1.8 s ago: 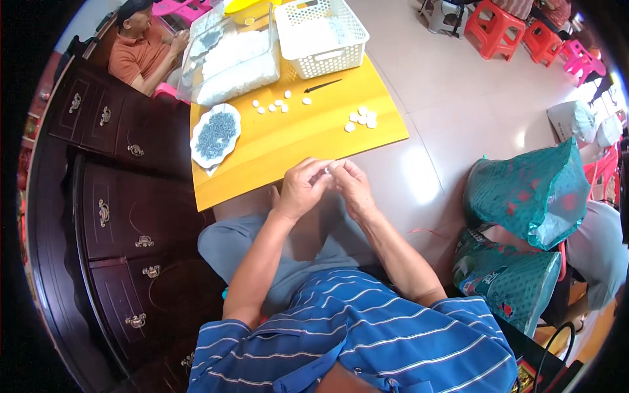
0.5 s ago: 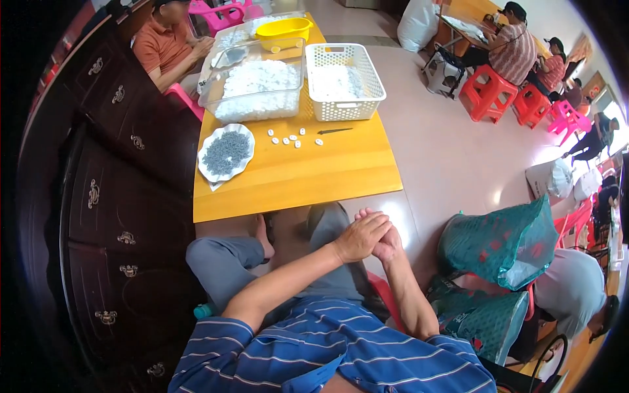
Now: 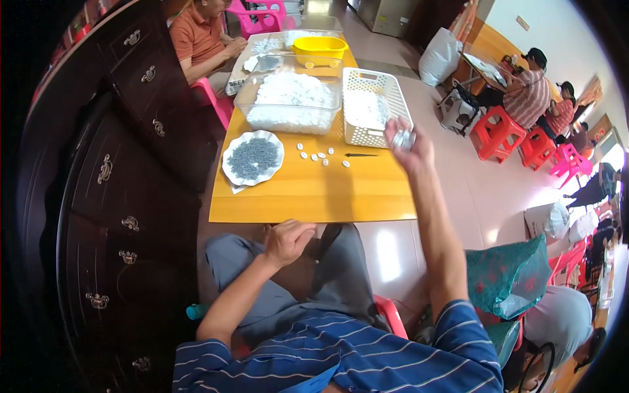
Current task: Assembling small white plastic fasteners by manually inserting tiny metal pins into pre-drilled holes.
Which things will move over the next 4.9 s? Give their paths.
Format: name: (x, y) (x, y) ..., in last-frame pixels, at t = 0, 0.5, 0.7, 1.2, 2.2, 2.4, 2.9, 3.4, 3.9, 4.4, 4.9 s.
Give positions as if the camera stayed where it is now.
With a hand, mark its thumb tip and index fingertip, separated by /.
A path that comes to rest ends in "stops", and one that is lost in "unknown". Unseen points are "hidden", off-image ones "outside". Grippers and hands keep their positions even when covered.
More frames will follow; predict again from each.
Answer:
handful of white plastic discs: hidden hidden hidden hidden (306, 75) (309, 90) (317, 133) (325, 180) (331, 179) (326, 177) (333, 178)
left hand: (313, 231)/(314, 227) (311, 236)/(308, 235) (310, 238)/(307, 237) (308, 242)/(303, 243) (306, 236)/(305, 234) (303, 227)/(304, 223) (331, 195)/(306, 160) (327, 184)/(313, 155) (322, 176)/(311, 154) (334, 216)/(320, 183) (322, 186)/(313, 165)
right hand: (417, 128)/(402, 124) (294, 88)/(294, 86) (287, 99)/(289, 102) (288, 118)/(293, 117) (296, 65)/(305, 70) (306, 77)/(313, 81) (328, 168)/(331, 165) (327, 172)/(329, 168) (344, 166)/(340, 164) (340, 171)/(338, 165) (367, 187)/(366, 181)

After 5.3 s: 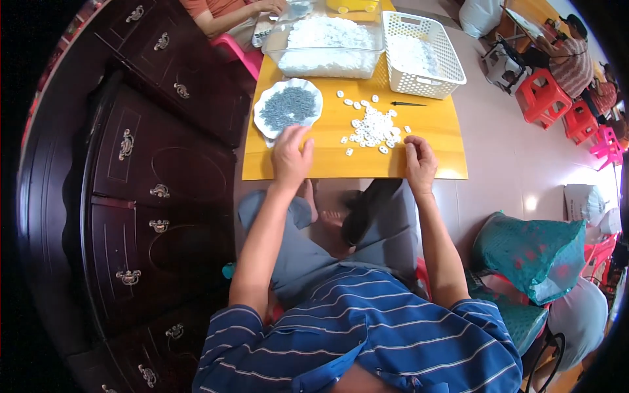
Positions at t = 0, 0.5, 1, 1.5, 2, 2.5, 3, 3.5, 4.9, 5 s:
handful of white plastic discs: (374, 129) (365, 125) (357, 126) (369, 127) stops
pinch of tiny metal pins: hidden hidden hidden hidden hidden (323, 104) (373, 120) hidden (373, 128) (373, 128)
left hand: (310, 141)/(309, 129) (289, 121)/(287, 109) (286, 116)/(286, 113) (286, 118)/(287, 114) (284, 109)/(287, 108) (319, 105)/(321, 104) (366, 122)/(369, 122) (366, 115)/(371, 112) (323, 141)/(325, 124) (331, 149)/(332, 132)
right hand: (406, 145)/(407, 139) (373, 139)/(373, 126) (376, 134)/(372, 128) (379, 135)/(380, 129) (373, 140)/(373, 136) (381, 139)/(380, 133) (399, 136)/(400, 131) (397, 134)/(398, 130) (372, 159)/(373, 152) (364, 166)/(364, 159)

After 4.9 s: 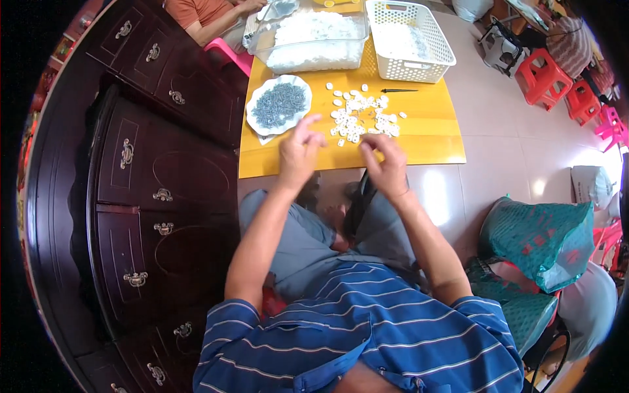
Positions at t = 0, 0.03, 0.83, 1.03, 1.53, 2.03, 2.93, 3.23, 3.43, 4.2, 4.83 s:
left hand: (314, 133)/(314, 117) (321, 141)/(322, 124) (332, 187)/(334, 180) (327, 185)/(327, 181) (322, 180)/(324, 179) (299, 169)/(302, 176) (321, 178)/(322, 173) (318, 183)/(320, 183) (316, 186)/(319, 187) (330, 179)/(332, 178) (354, 190)/(355, 190)
right hand: (364, 147)/(364, 140) (355, 156)/(355, 148) (341, 183)/(339, 187) (336, 183)/(334, 188) (332, 180)/(331, 181) (362, 131)/(364, 134) (328, 173)/(331, 181) (340, 140)/(344, 139) (341, 142)/(345, 140) (367, 174)/(366, 172) (365, 193)/(364, 186)

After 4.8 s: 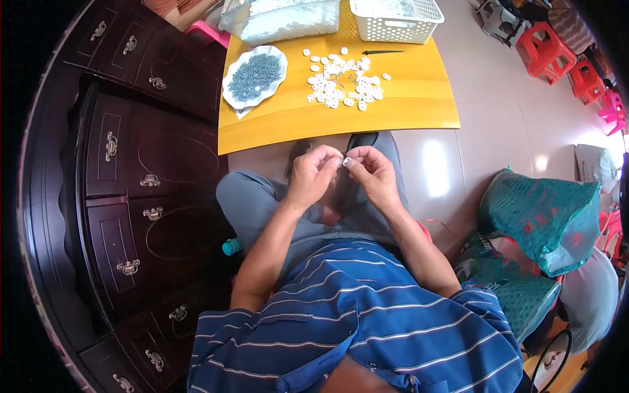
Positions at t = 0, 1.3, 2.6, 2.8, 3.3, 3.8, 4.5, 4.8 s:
white fastener half with pins: (348, 161) (355, 159) (392, 133) (388, 134) (377, 135) (372, 146) (361, 155) (362, 154)
white fastener half with holes: hidden hidden (370, 135) (375, 147) (388, 180) (362, 157) (351, 151) (350, 150)
left hand: (337, 159)/(338, 159) (348, 160)/(350, 159) (367, 132)/(368, 131) (395, 166)/(396, 160) (387, 185)/(390, 174) (363, 167)/(363, 153) (351, 158)/(351, 145) (352, 159)/(352, 146)
right hand: (349, 162)/(348, 155) (355, 162)/(362, 156) (396, 134)/(397, 128) (397, 134)/(397, 129) (382, 139)/(381, 133) (378, 145)/(377, 137) (364, 156)/(365, 147) (364, 156)/(365, 147)

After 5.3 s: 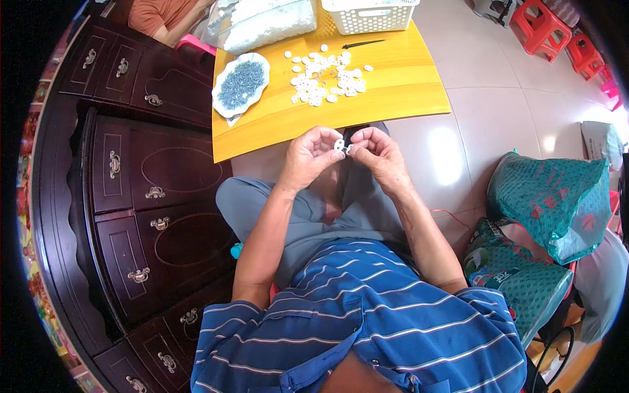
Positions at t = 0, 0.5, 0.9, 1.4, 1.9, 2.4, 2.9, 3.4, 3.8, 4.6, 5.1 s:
left hand: (342, 154)/(341, 140) (343, 155)/(342, 141) (344, 157)/(345, 143) (356, 153)/(353, 134) (353, 150)/(354, 134) (354, 151)/(355, 134) (352, 151)/(353, 136) (352, 150)/(352, 133) stops
right hand: (352, 150)/(353, 142) (350, 150)/(351, 144) (349, 150)/(346, 144) (353, 141)/(348, 145) (359, 138)/(353, 145) stops

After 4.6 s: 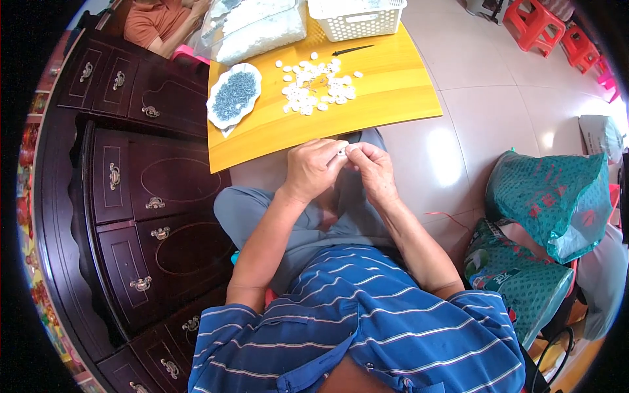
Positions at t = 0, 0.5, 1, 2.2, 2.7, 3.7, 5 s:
white fastener half with pins: (344, 151) (345, 150) (357, 144) (389, 72) stops
white fastener half with holes: (342, 152) (342, 150) (355, 145) (389, 72) stops
left hand: (345, 156)/(345, 144) (346, 154)/(347, 142) (354, 152)/(357, 137) (306, 107)/(306, 102) (318, 107)/(316, 95) (320, 105)/(327, 92) (324, 114)/(324, 106)
right hand: (350, 147)/(344, 155) (350, 148)/(344, 155) (360, 139)/(352, 148) (368, 135)/(366, 138) (368, 135)/(366, 136) (366, 137)/(365, 135) (357, 142)/(357, 139)

